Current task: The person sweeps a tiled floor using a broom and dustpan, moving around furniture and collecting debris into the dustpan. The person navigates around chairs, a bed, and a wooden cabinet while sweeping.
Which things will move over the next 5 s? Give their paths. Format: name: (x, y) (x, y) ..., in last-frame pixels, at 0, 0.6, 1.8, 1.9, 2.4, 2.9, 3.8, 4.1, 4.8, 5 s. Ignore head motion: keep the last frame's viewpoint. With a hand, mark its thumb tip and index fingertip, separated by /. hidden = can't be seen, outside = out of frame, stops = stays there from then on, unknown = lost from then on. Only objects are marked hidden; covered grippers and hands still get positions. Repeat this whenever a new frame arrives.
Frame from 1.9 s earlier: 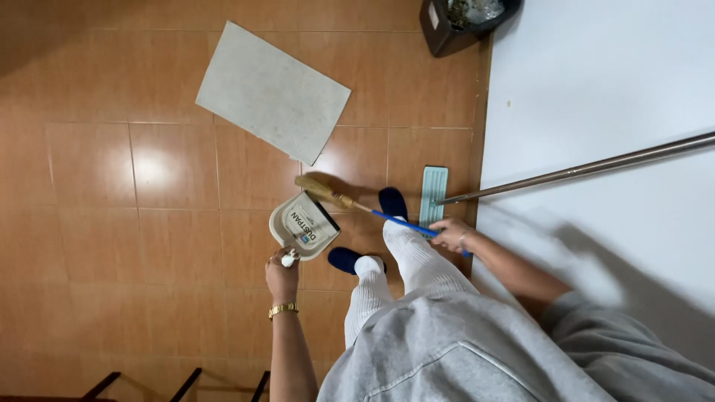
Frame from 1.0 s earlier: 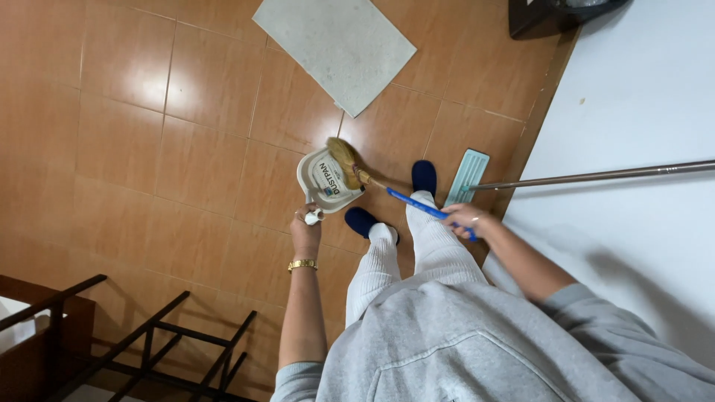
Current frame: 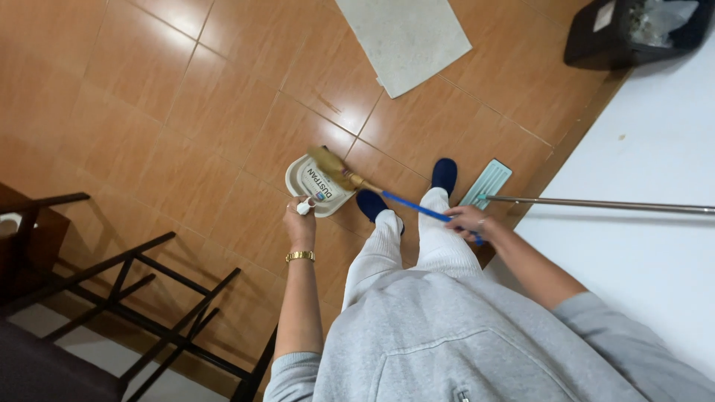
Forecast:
straw broom with blue handle: (383, 193) (446, 167) (324, 321) (325, 320) (266, 216) (291, 330) (142, 161) (161, 248) (39, 98) (31, 132)
white long-handled dustpan: (318, 185) (295, 207) (337, 369) (342, 372) (343, 373) (323, 371) (182, 291) (171, 281) (131, 278) (102, 268)
left hand: (312, 202)/(308, 198) (305, 228)/(300, 222) outside outside outside outside (220, 351)/(219, 358) (194, 336)/(192, 340) (151, 329)/(151, 334) (125, 314)/(123, 319)
right hand: (446, 226)/(446, 212) (473, 199)/(472, 192) (367, 308)/(357, 290) (364, 303)/(353, 289) (317, 219)/(304, 205) (320, 309)/(315, 298) (194, 157)/(190, 149) (185, 225)/(188, 220) (79, 100)/(78, 89) (68, 114)/(68, 107)

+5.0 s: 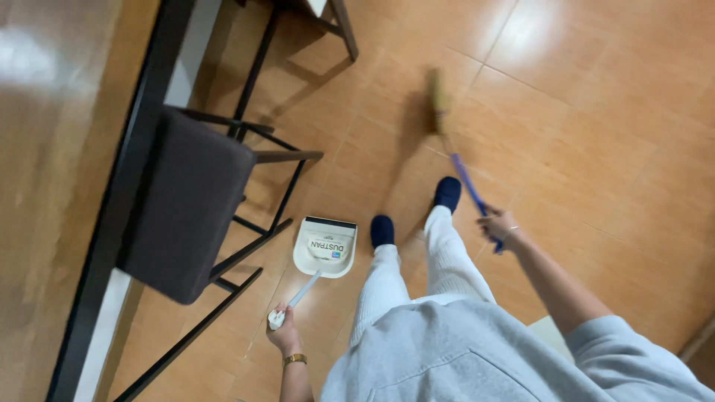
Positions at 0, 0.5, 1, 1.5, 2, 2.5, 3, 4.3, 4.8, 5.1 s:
straw broom with blue handle: (454, 155) (467, 167) (623, 128) (490, 272) (517, 143) (561, 249) (576, 240) (661, 208) outside (708, 335)
white long-handled dustpan: (324, 249) (395, 162) (521, 42) (545, 22) (548, 50) (569, 52) (653, 114) outside outside outside
left hand: (288, 305)/(283, 307) (346, 228)/(344, 231) (447, 93)/(443, 94) (493, 20)/(495, 9) (511, 13)/(515, 4) (534, 22)/(538, 17) (610, 61)/(617, 54) outside outside outside
right hand: (477, 221)/(481, 202) (508, 210)/(499, 200) (612, 212)/(625, 191) (452, 293)/(452, 297) (477, 151)/(479, 152) (500, 260)/(505, 270) (535, 237)/(530, 238) (619, 214)/(615, 218) (680, 335)/(679, 336) (675, 324)/(668, 328)

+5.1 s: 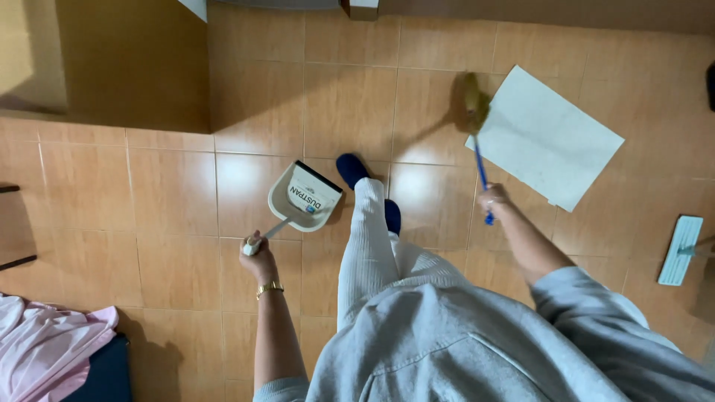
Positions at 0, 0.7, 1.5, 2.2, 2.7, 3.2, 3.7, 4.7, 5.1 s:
straw broom with blue handle: (477, 147) (429, 88) (301, 104) (281, 76) (255, 50) (240, 106) (264, 61) (253, 228) (321, 256)
white long-handled dustpan: (303, 200) (275, 167) (264, 153) (238, 168) (242, 179) (235, 176) (253, 202) (244, 309) (214, 363)
left hand: (264, 233)/(260, 234) (236, 215)/(234, 222) (251, 210)/(244, 216) (263, 210)/(259, 214) (267, 221)/(265, 223) (271, 214)/(269, 218) (285, 246)/(281, 251) (288, 339)/(288, 347) (288, 389)/(291, 399)
right hand: (479, 196)/(483, 181) (467, 148)/(473, 132) (363, 101)/(352, 94) (333, 71)/(334, 74) (329, 30)/(313, 20) (292, 95)/(288, 96) (336, 24)/(322, 19) (302, 200)/(294, 192) (323, 216)/(321, 210)

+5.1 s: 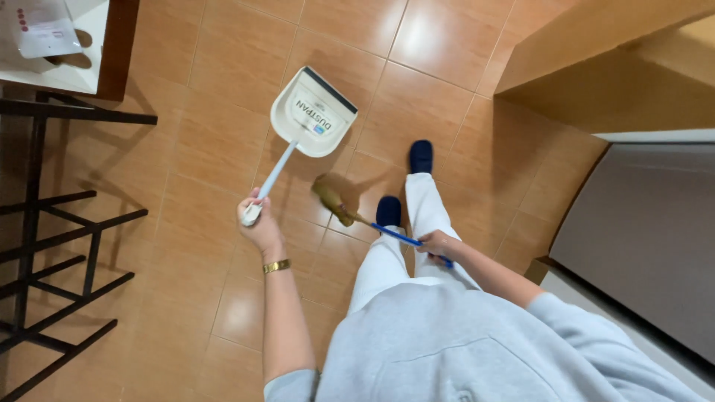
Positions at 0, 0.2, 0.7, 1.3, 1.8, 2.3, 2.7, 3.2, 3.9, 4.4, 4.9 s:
straw broom with blue handle: (372, 224) (390, 179) (438, 37) (296, 137) (340, 26) (241, 100) outside outside outside (115, 21) outside
white long-handled dustpan: (312, 115) (301, 118) (272, 154) (212, 187) (184, 181) (173, 131) (132, 88) (71, 42) (69, 50) (73, 38) (77, 27)
left hand: (266, 197)/(257, 203) (252, 205)/(243, 214) (229, 247)/(216, 252) (171, 271)/(164, 275) (155, 250)/(145, 251) (157, 193)/(147, 197) (118, 154)/(109, 158) (61, 107)/(49, 108) (34, 100)/(22, 99) unknown
right hand: (416, 248)/(418, 239) (431, 196)/(430, 190) (473, 87)/(469, 78) (345, 150)/(344, 148) (376, 73)/(383, 62) (288, 109)/(290, 103) outside (216, 17)/(226, 15) outside (157, 45)/(162, 46) outside

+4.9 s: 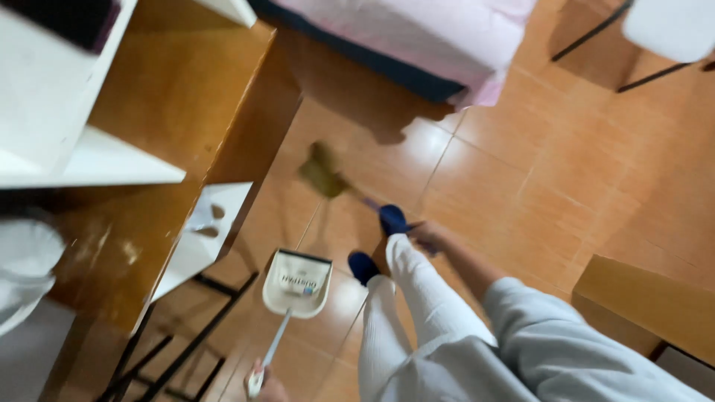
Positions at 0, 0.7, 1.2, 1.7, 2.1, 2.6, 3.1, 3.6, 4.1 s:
straw broom with blue handle: (365, 200) (333, 223) (430, 127) (472, 191) (408, 210) (580, 231) (531, 314) (542, 244) (612, 262)
white long-handled dustpan: (296, 286) (292, 272) (302, 266) (317, 282) (364, 246) (498, 189) (649, 153) (651, 140) (661, 140)
left hand: (260, 359)/(256, 362) (272, 323)/(267, 321) (275, 322)/(272, 321) (275, 315)/(268, 309) (316, 286)/(313, 289) (444, 213)/(444, 213) (597, 141)/(600, 140) (641, 106)/(640, 104) (655, 98)/(659, 93)
right hand: (409, 238)/(399, 234) (382, 240)/(381, 239) (450, 170)/(449, 166) (473, 251)/(471, 241) (432, 254)/(429, 247) (574, 277)/(579, 272) (490, 354)/(493, 356) (506, 238)/(508, 242) (569, 269)/(559, 278)

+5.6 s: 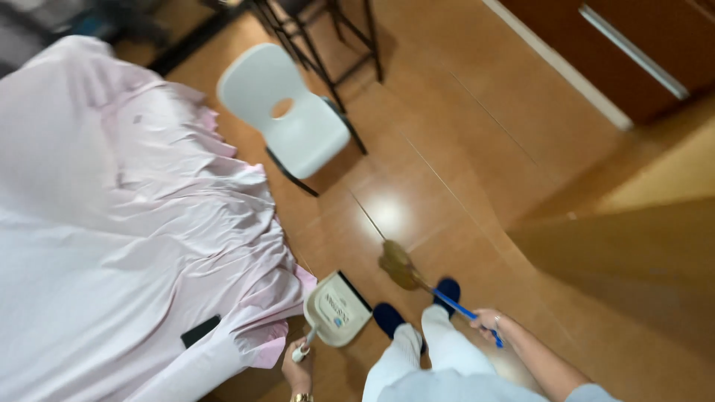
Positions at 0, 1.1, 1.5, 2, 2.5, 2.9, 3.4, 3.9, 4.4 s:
straw broom with blue handle: (433, 291) (409, 282) (409, 245) (410, 297) (407, 254) (330, 288) (405, 180) (479, 149) (481, 252)
white long-handled dustpan: (335, 312) (326, 346) (324, 339) (322, 342) (318, 346) (313, 335) (328, 257) (376, 134) (423, 67)
left hand: (310, 339)/(308, 335) outside outside/(283, 401) outside (291, 401)/outside (288, 396)/(287, 400) (297, 319)/(299, 318) (346, 184)/(344, 183) (392, 88)/(393, 85)
right hand: (469, 323)/(468, 310) (448, 310)/(444, 306) (444, 297)/(447, 276) (446, 329)/(446, 317) (444, 303)/(448, 287) (365, 303)/(365, 292) (436, 201)/(437, 200) (507, 191)/(514, 184) (460, 285)/(461, 291)

